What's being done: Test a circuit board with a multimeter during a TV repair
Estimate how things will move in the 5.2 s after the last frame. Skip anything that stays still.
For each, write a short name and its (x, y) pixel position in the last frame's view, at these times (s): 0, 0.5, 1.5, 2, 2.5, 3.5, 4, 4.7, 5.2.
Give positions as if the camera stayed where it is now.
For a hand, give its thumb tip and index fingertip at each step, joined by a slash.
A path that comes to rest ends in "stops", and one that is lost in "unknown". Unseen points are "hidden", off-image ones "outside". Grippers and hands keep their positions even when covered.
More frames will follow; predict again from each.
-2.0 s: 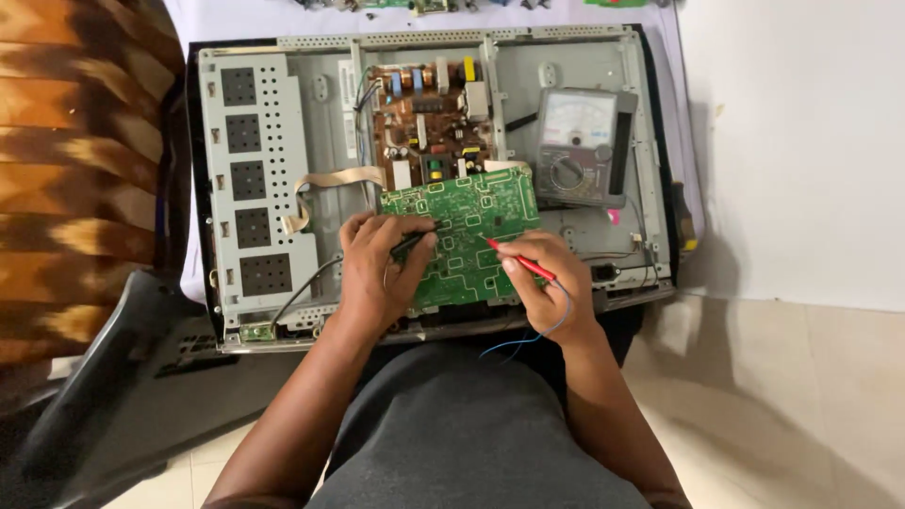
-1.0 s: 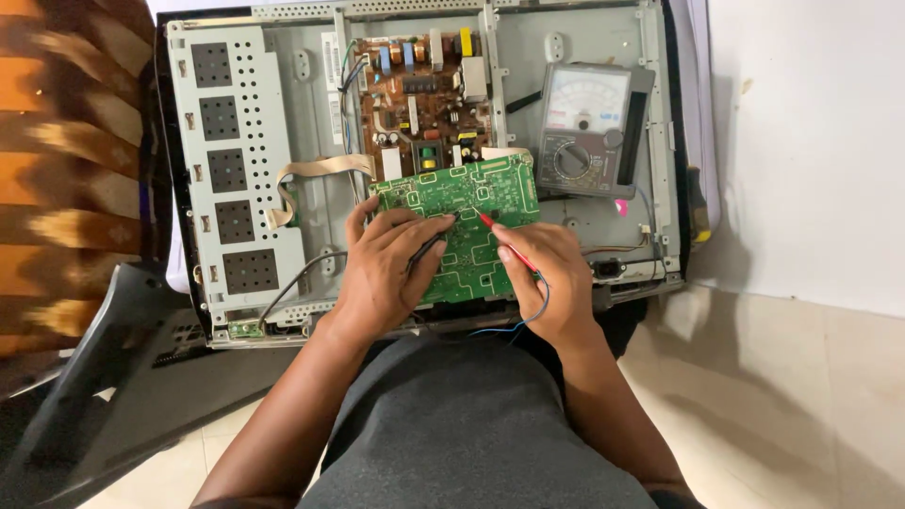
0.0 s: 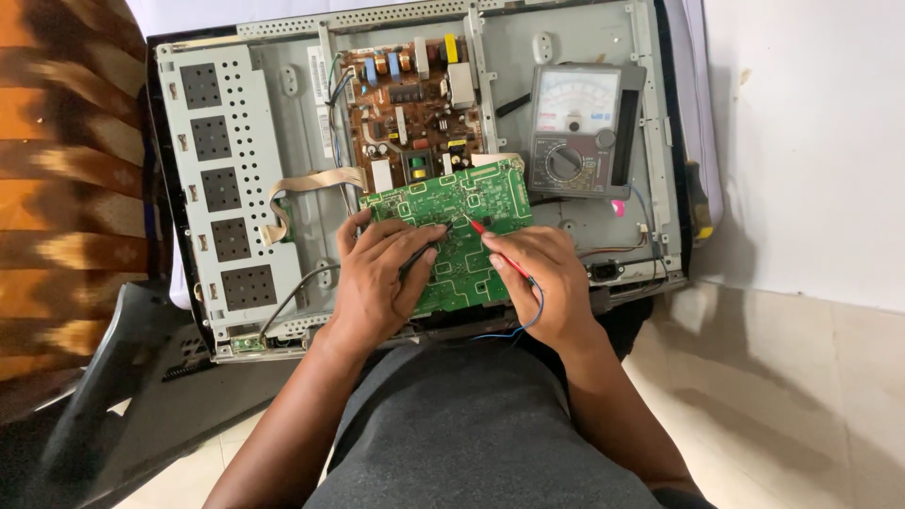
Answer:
red multimeter probe: (502, 250) (503, 251) (502, 253) (499, 254) (500, 254) (503, 251) (502, 251) (530, 243) (537, 245)
black multimeter probe: (419, 252) (419, 252) (417, 251) (419, 252) (418, 250) (414, 249) (416, 249) (371, 232) (375, 237)
left hand: (434, 251)/(442, 229) (434, 251)/(442, 225) (432, 249)/(437, 226) (435, 251)/(441, 225) (434, 249)/(441, 226) (427, 246)/(435, 225) (429, 248)/(435, 227) (389, 234)/(389, 211) (392, 230)/(387, 211)
right hand: (497, 256)/(484, 240) (492, 261)/(484, 241) (494, 258)/(484, 241) (494, 256)/(483, 239) (494, 256)/(483, 238) (497, 254)/(488, 238) (498, 255)/(487, 239) (519, 249)/(517, 226) (529, 245)/(525, 230)

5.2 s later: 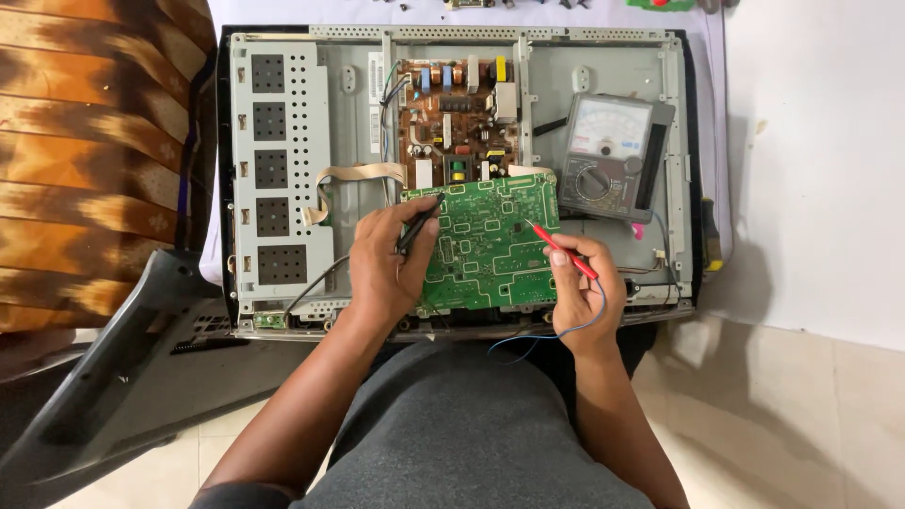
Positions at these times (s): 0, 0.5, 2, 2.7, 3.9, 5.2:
red multimeter probe: (564, 252) (577, 251) (552, 238) (555, 234) (552, 233) (590, 240)
black multimeter probe: (416, 226) (449, 206) (475, 208) (473, 208) (475, 212) (487, 242)
left hand: (432, 222)/(431, 203) (475, 209)/(479, 190) (495, 214)/(496, 201) (493, 216)/(493, 204) (495, 215)/(495, 205) (512, 243)/(519, 230)
right hand: (557, 250)/(554, 237) (559, 250)/(559, 240) (538, 232)/(534, 219) (540, 231)/(536, 216) (538, 228)/(533, 217) (572, 227)/(572, 218)

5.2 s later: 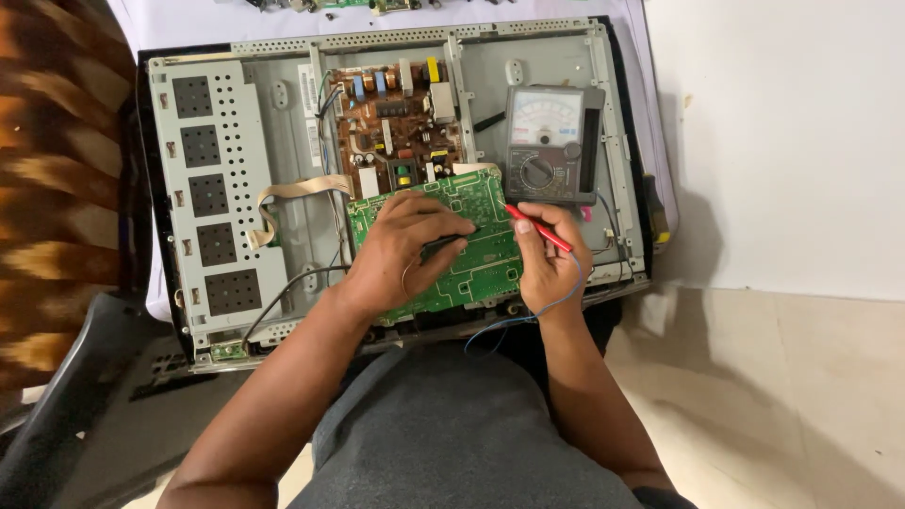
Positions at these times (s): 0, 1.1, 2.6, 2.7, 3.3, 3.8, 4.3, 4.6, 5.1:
red multimeter probe: (540, 229) (555, 266) (457, 279) (461, 277) (512, 240) (518, 231) (491, 239) (419, 255) (414, 261)
black multimeter probe: (440, 243) (436, 244) (332, 267) (333, 257) (334, 254) (333, 258) (330, 256) stops
left hand: (464, 241)/(469, 227) (458, 245)/(461, 229) (347, 263)/(350, 247) (344, 252)/(344, 238) (347, 250)/(349, 236) (351, 255)/(352, 244) (347, 248)/(350, 238) stops
right hand: (522, 219)/(521, 209) (537, 256)/(534, 253) (442, 282)/(434, 276) (445, 277)/(438, 270) (501, 238)/(498, 228) (508, 228)/(505, 216) (470, 231)/(472, 223) (403, 255)/(402, 245) (399, 260)/(393, 251)

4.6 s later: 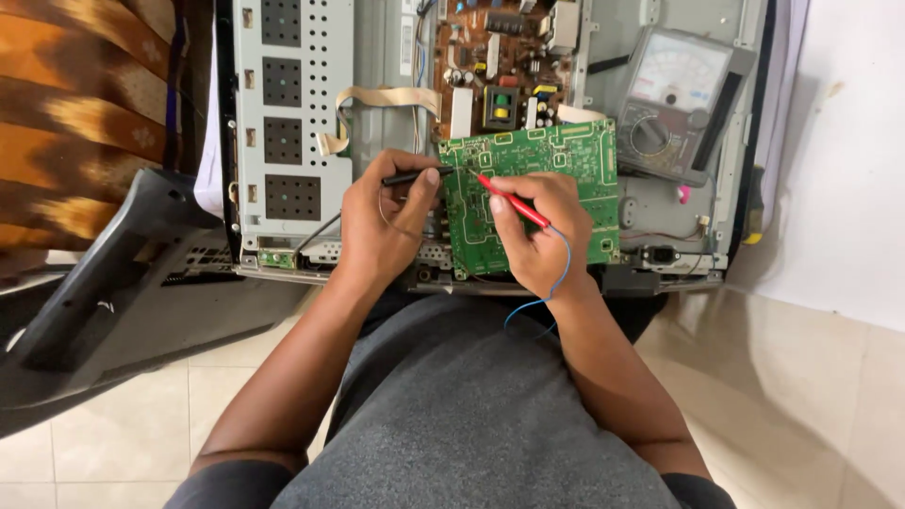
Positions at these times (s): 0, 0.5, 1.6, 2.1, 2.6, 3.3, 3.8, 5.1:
red multimeter probe: (515, 202) (504, 208) (505, 204) (508, 203) (503, 201) (505, 203) (517, 206) (570, 189)
black multimeter probe: (413, 177) (406, 174) (408, 179) (406, 180) (410, 179) (411, 178) (413, 170) (442, 156)
left hand: (431, 174)/(432, 165) (434, 171)/(427, 164) (432, 176)/(429, 167) (435, 177)/(430, 170) (433, 176)/(429, 172) (433, 176)/(427, 172) (430, 168)/(428, 160) (469, 158)/(462, 145)
right hand: (497, 198)/(498, 187) (488, 203)/(483, 191) (489, 198)/(484, 185) (492, 201)/(488, 187) (490, 198)/(485, 185) (488, 199)/(484, 187) (498, 203)/(497, 190) (559, 182)/(557, 168)

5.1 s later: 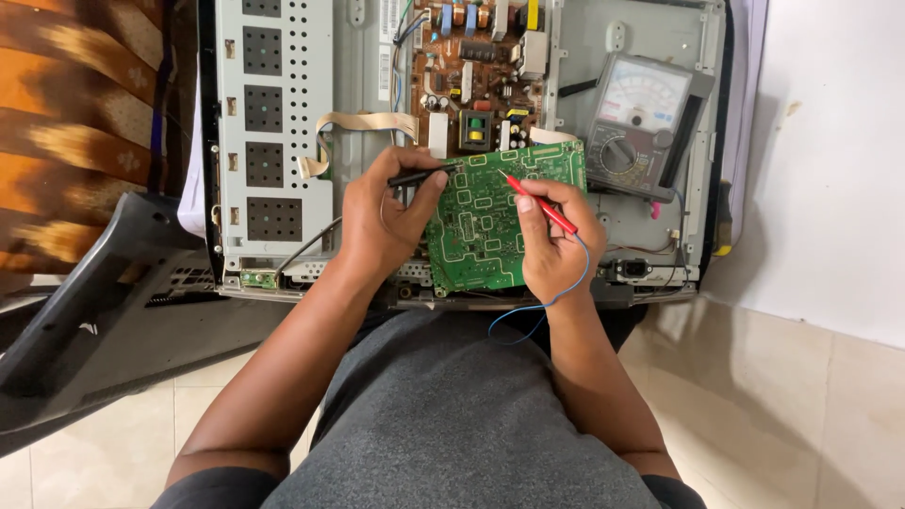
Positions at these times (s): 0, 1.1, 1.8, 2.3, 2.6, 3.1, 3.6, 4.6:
red multimeter probe: (542, 205) (504, 207) (502, 206) (503, 206) (502, 204) stops
right hand: (530, 198)/(528, 185) (490, 200)/(486, 188) (489, 200)/(482, 189) (487, 201)/(480, 189) (490, 199)/(485, 189) stops

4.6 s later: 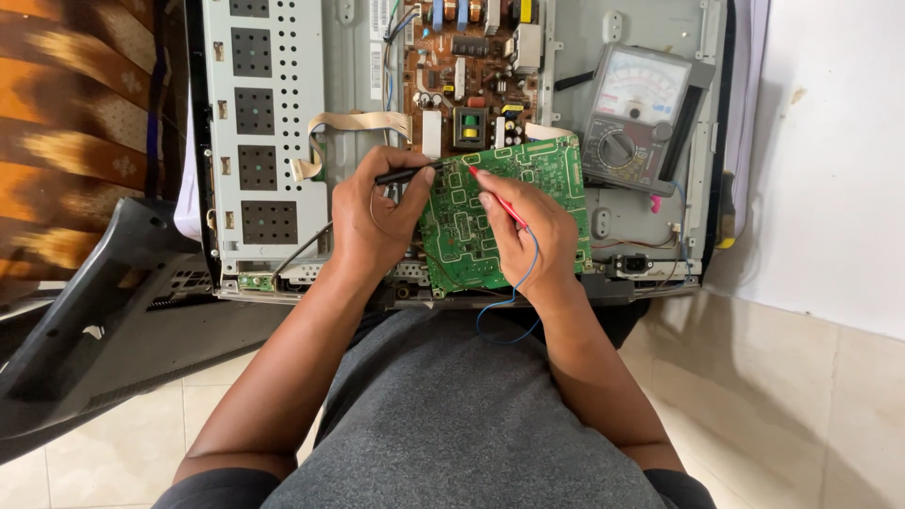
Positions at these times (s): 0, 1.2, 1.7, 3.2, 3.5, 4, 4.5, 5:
red multimeter probe: (499, 198) (493, 200) (490, 201) (488, 201) (517, 205) (630, 195) (619, 198) (615, 214)
black multimeter probe: (404, 174) (407, 173) (404, 169) (407, 173) (410, 174) (387, 166) (384, 163) (438, 203)
left hand: (431, 170)/(425, 161) (432, 171)/(425, 160) (424, 162)/(420, 153) (435, 169)/(429, 160) (434, 167)/(428, 157) (410, 150)/(415, 137) (412, 162)/(406, 133) (465, 193)/(472, 168)
right hand: (486, 196)/(477, 181) (478, 199)/(469, 183) (477, 201)/(470, 183) (478, 201)/(467, 184) (505, 201)/(497, 181) (618, 188)/(612, 170) (597, 199)/(604, 175) (600, 207)/(595, 191)

